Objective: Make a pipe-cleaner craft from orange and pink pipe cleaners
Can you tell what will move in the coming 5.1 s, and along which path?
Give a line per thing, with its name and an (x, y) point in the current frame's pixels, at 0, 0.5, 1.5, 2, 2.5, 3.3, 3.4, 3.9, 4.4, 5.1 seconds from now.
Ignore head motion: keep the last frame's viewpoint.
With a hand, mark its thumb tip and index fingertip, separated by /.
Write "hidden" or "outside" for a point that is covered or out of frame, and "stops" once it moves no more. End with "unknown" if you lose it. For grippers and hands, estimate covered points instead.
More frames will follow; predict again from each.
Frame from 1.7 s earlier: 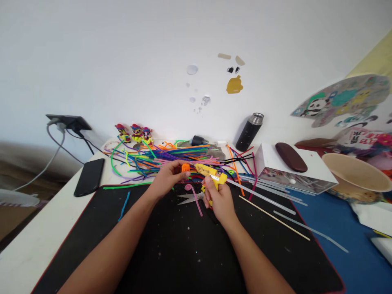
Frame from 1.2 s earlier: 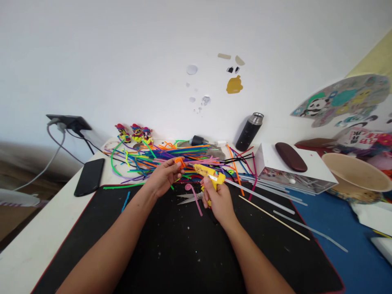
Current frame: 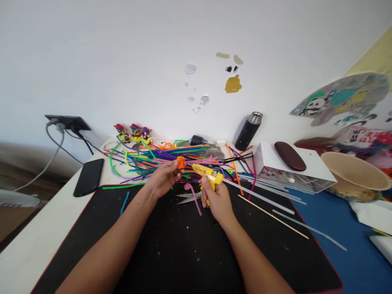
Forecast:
left hand: (182, 163)/(180, 162) (184, 164)/(183, 162) (187, 170)/(187, 166) stops
right hand: (202, 176)/(201, 191) (204, 176)/(200, 188) (201, 178)/(202, 197) (201, 179)/(202, 198) (201, 179)/(202, 197) (202, 179)/(206, 203) (201, 179)/(205, 203) (202, 179)/(205, 202) (202, 178)/(204, 201) (204, 177)/(207, 200)

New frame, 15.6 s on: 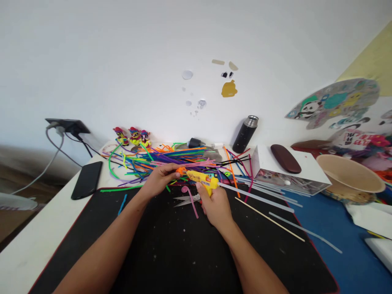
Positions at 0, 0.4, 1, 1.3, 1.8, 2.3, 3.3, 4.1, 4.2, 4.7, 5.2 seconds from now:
yellow hot glue gun: (203, 179) (203, 178) (205, 178) (206, 177) (205, 177) (205, 177) (182, 194) (153, 213) (148, 215) stops
coiled orange pipe-cleaner piece: (181, 171) (181, 171) (180, 170) (180, 170) (180, 170) (180, 170) (131, 141) (116, 127) (116, 127) (149, 140) (168, 153)
left hand: (182, 174)/(186, 170) (183, 175)/(186, 170) (182, 173)/(184, 169) (182, 173)/(184, 169) (182, 173)/(184, 169) (182, 173)/(184, 169) (130, 140)/(131, 141) (115, 125)/(121, 123) (117, 126)/(124, 124) (149, 142)/(155, 137) (170, 157)/(173, 155)

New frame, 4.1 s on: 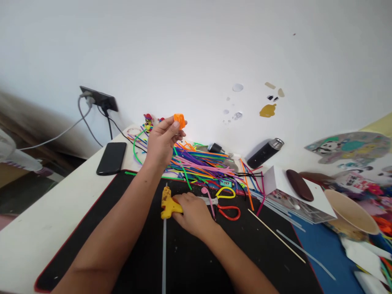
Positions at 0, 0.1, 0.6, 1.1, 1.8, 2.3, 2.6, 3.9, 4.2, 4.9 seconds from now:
coiled orange pipe-cleaner piece: (179, 122) (181, 122) (204, 141) (213, 156) (211, 160) (212, 171) (213, 177) (218, 183) stops
pink pipe cleaner with spiral end: (210, 200) (210, 200) (210, 200) (208, 200) (208, 201) (220, 193) (222, 197) stops
left hand: (182, 121)/(182, 119) (184, 122)/(185, 121) (207, 144)/(205, 139) (215, 161)/(215, 159) (213, 166)/(212, 160) (213, 175)/(214, 169) (215, 181)/(215, 176) (219, 188)/(222, 185) stops
right hand: (171, 211)/(171, 200) (168, 213)/(168, 200) (202, 198)/(199, 198) (206, 191)/(206, 191) (205, 189)/(204, 191) (225, 177)/(220, 182) (227, 181)/(224, 188) (226, 181)/(223, 189) stops

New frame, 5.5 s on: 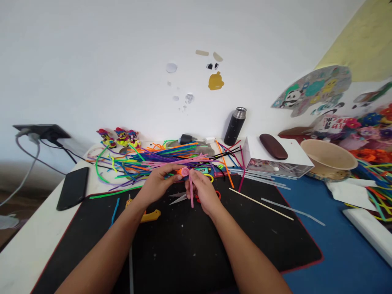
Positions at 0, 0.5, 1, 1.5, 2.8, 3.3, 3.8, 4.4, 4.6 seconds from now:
left hand: (184, 176)/(186, 170) (185, 177)/(189, 174) (185, 177)/(188, 175) (185, 178)/(188, 173) (182, 176)/(184, 161) (130, 147)/(129, 156) (184, 180)/(182, 164) (180, 174)/(181, 166) (180, 173)/(180, 168)

